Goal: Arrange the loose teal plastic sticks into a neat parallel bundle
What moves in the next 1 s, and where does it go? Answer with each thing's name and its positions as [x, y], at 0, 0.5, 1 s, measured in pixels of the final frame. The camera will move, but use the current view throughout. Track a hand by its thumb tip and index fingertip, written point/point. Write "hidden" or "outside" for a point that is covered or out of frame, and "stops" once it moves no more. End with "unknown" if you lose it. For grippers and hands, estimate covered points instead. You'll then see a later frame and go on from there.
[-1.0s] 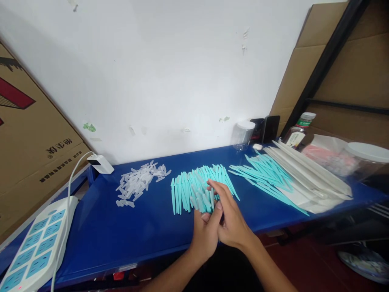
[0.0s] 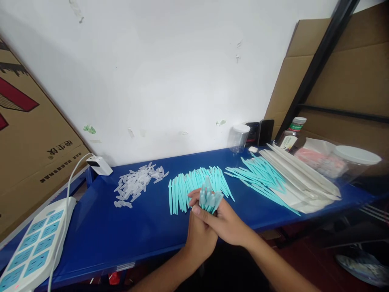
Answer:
bunch of teal plastic sticks: [209, 202] [198, 160] [194, 170]
left hand: [218, 209]/[218, 200] [179, 162]/[177, 156] [179, 169]/[171, 180]
right hand: [196, 207]/[191, 202] [192, 167]/[196, 169] [191, 176]/[201, 184]

